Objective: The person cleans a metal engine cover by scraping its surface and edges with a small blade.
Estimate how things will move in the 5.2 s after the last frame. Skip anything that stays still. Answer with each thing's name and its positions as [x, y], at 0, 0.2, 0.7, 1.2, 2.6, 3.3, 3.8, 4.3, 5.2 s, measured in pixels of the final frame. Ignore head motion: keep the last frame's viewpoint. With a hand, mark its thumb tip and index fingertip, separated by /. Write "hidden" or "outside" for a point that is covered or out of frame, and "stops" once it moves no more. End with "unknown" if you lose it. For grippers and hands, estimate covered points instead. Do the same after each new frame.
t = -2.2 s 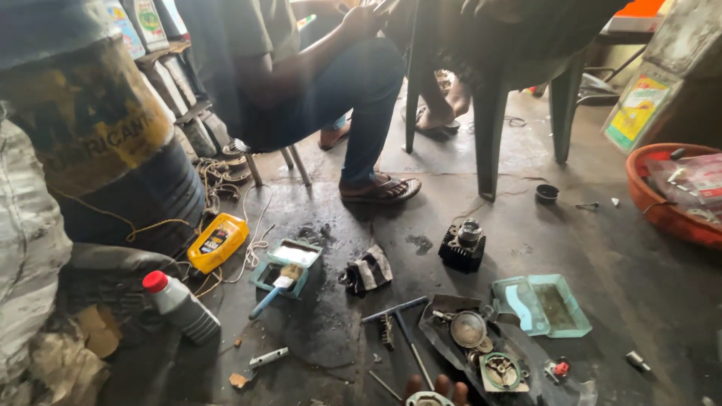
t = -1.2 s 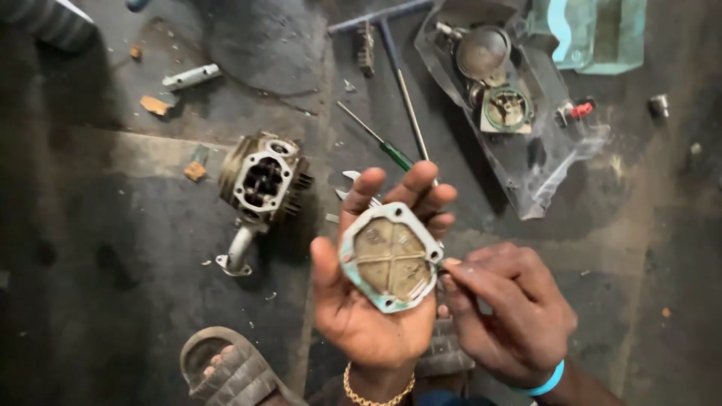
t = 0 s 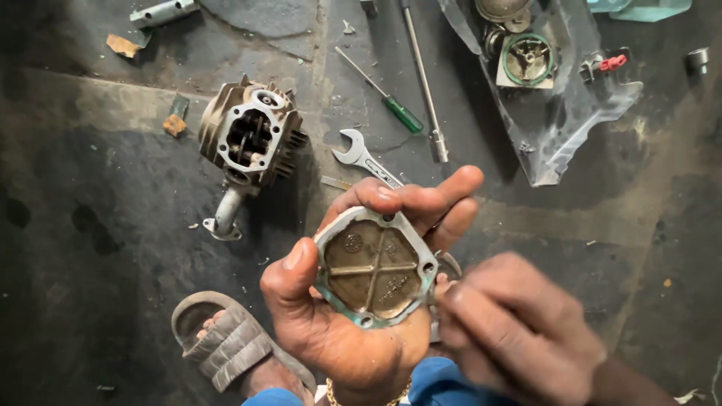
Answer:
metal engine cover: [375, 267] [370, 270] [382, 273] [376, 271] [377, 264] [375, 263] [378, 263] [378, 264] [416, 271]
small scraping blade: [433, 293] [430, 297] [458, 282] [434, 318] [442, 284] [440, 286] [443, 284] [437, 303] hidden
left hand: [295, 247]/[386, 200] [292, 250]/[386, 199] [303, 243]/[401, 215] [298, 236]/[397, 212] [302, 229]/[397, 203] [302, 228]/[394, 205] [302, 226]/[396, 198] [303, 224]/[401, 204] [326, 224]/[437, 170]
right hand: [445, 295]/[452, 278] [454, 306]/[459, 287] [455, 302]/[475, 285] [447, 305]/[461, 300] [443, 300]/[461, 286] [443, 309]/[458, 289] [445, 295]/[462, 283] [449, 299]/[465, 286] [560, 267]/[565, 240]

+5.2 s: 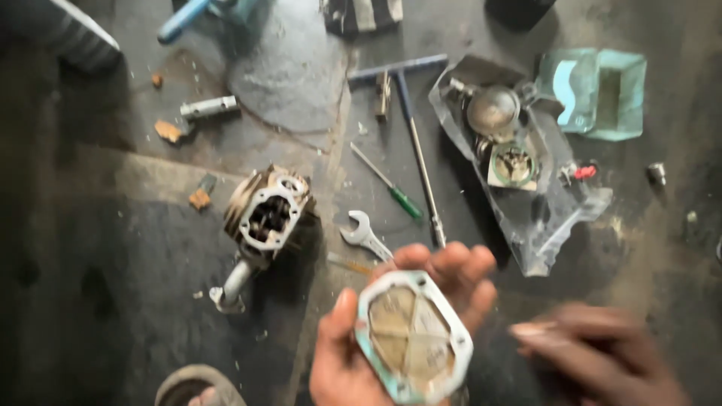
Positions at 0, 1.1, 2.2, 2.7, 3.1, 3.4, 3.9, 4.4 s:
metal engine cover: [412, 336] [386, 327] [386, 332] [409, 326] [408, 330] [390, 337] [415, 339] [416, 337]
small scraping blade: hidden [427, 349] [422, 374] [460, 318] [456, 334] [436, 337] [458, 315] [463, 318]
left hand: [343, 294]/[427, 258] [327, 299]/[380, 274] [305, 309]/[364, 285] [323, 298]/[394, 266] [336, 300]/[385, 291] [319, 322]/[362, 302] [332, 337]/[366, 321] [355, 331]/[418, 254]
right hand: [533, 350]/[532, 324] [441, 361]/[450, 335] [430, 391]/[436, 366] [464, 319]/[482, 309] [464, 346]/[471, 324] [446, 352]/[452, 341] [468, 326]/[477, 311] [475, 329]/[487, 315]

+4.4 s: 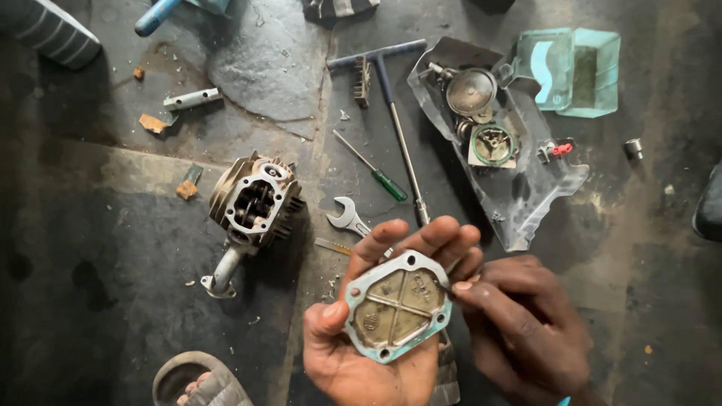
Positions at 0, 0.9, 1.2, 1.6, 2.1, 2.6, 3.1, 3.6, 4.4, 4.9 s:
metal engine cover: [398, 307] [385, 318] [378, 314] [376, 312] [380, 303] [378, 301] [379, 302] [380, 299] [385, 299] [395, 304]
small scraping blade: [447, 288] [438, 303] [430, 314] [427, 316] [427, 309] [423, 310] [424, 309] [427, 315] [430, 327] [452, 304]
left hand: [339, 304]/[399, 226] [323, 302]/[393, 275] [317, 302]/[386, 272] [314, 301]/[377, 270] [323, 290]/[381, 262] [322, 290]/[382, 265] [324, 293]/[384, 266] [323, 293]/[385, 265] [330, 289]/[393, 266] [336, 293]/[400, 269]
right hand: [460, 298]/[469, 283] [443, 301]/[456, 297] [433, 304]/[446, 302] [436, 299]/[449, 294] [437, 287]/[448, 280] [439, 293]/[447, 287] [442, 296]/[451, 289] [447, 304]/[455, 294] [449, 310]/[458, 306] [455, 317]/[465, 311]

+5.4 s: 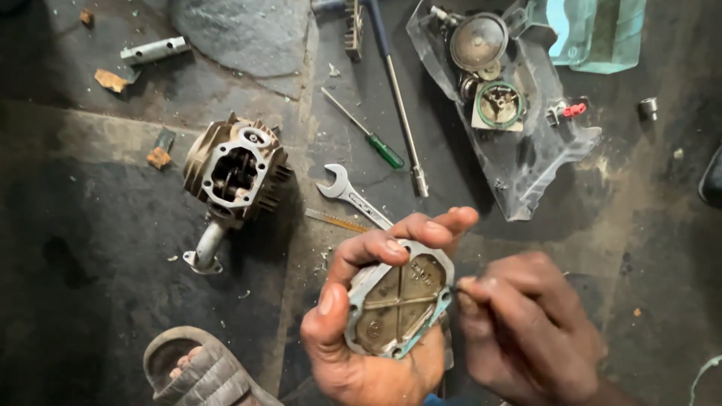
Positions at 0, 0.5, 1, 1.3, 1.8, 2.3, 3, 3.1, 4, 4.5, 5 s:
metal engine cover: [399, 300] [393, 301] [391, 307] [397, 303] [413, 307] [396, 308] [387, 299] [391, 297] [386, 301] [390, 300] [393, 299]
small scraping blade: [453, 289] [444, 300] [426, 342] [443, 288] [456, 271] [447, 305] [426, 332] [443, 285] [426, 341] [426, 345] [430, 340]
left hand: [323, 297]/[397, 263] [309, 319]/[359, 268] [321, 328]/[326, 276] [326, 328]/[371, 232] [341, 338]/[414, 222] [296, 330]/[403, 261] [296, 305]/[389, 250] [295, 302]/[389, 251] [292, 296]/[390, 253] [297, 289]/[392, 247] [300, 287]/[390, 245]
right hand: [456, 297]/[468, 296] [450, 311]/[460, 305] [439, 328]/[455, 316] [453, 295]/[468, 278] [465, 281]/[485, 267] [452, 308]/[467, 288] [440, 313]/[453, 304] [447, 310]/[461, 296] [453, 331]/[458, 323] [445, 333]/[452, 331] [437, 329]/[446, 330]

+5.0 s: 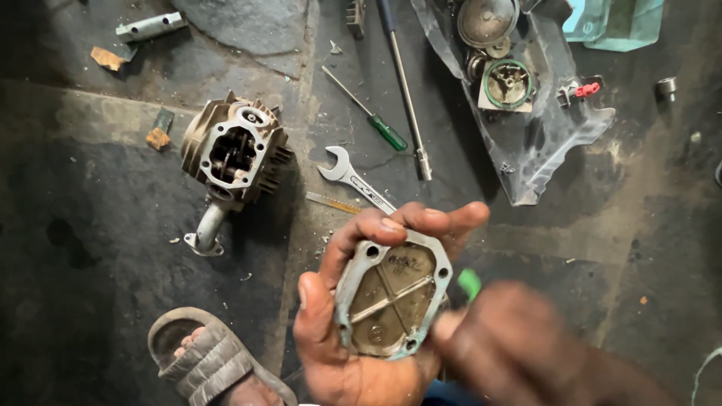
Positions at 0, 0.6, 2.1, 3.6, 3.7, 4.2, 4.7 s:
small scraping blade: [432, 335] [431, 325] [421, 326] [427, 325] [427, 330] [429, 331] [423, 319]
left hand: [295, 281]/[390, 239] [293, 303]/[394, 258] [298, 277]/[392, 244] [302, 278]/[393, 238] [305, 281]/[394, 235] [299, 282]/[393, 241] [303, 267]/[400, 242]
right hand: [439, 324]/[449, 326] [442, 305]/[464, 302] [430, 320]/[447, 300] [432, 323]/[452, 313] [434, 314]/[456, 306] [442, 315]/[462, 296] [438, 319]/[457, 292]

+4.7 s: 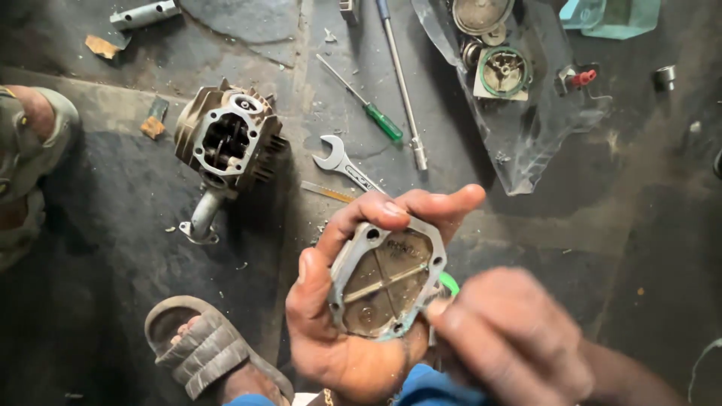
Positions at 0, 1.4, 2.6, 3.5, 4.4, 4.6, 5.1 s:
metal engine cover: [387, 279] [396, 269] [381, 267] [369, 271] [373, 251] [371, 250] [381, 254]
small scraping blade: [424, 312] [450, 266] [422, 303] [444, 266] [434, 268] [433, 273] [456, 265]
left hand: [300, 259]/[401, 234] [309, 243]/[407, 235] [271, 257]/[376, 241] [257, 265]/[361, 242] [280, 234]/[356, 226] [276, 239]/[356, 232] [281, 242]/[373, 244]
right hand: [440, 312]/[460, 284] [435, 309]/[457, 285] [436, 297]/[442, 283] [462, 277]/[469, 259] [450, 273]/[453, 256] [449, 280]/[456, 263] [479, 269]/[477, 260]

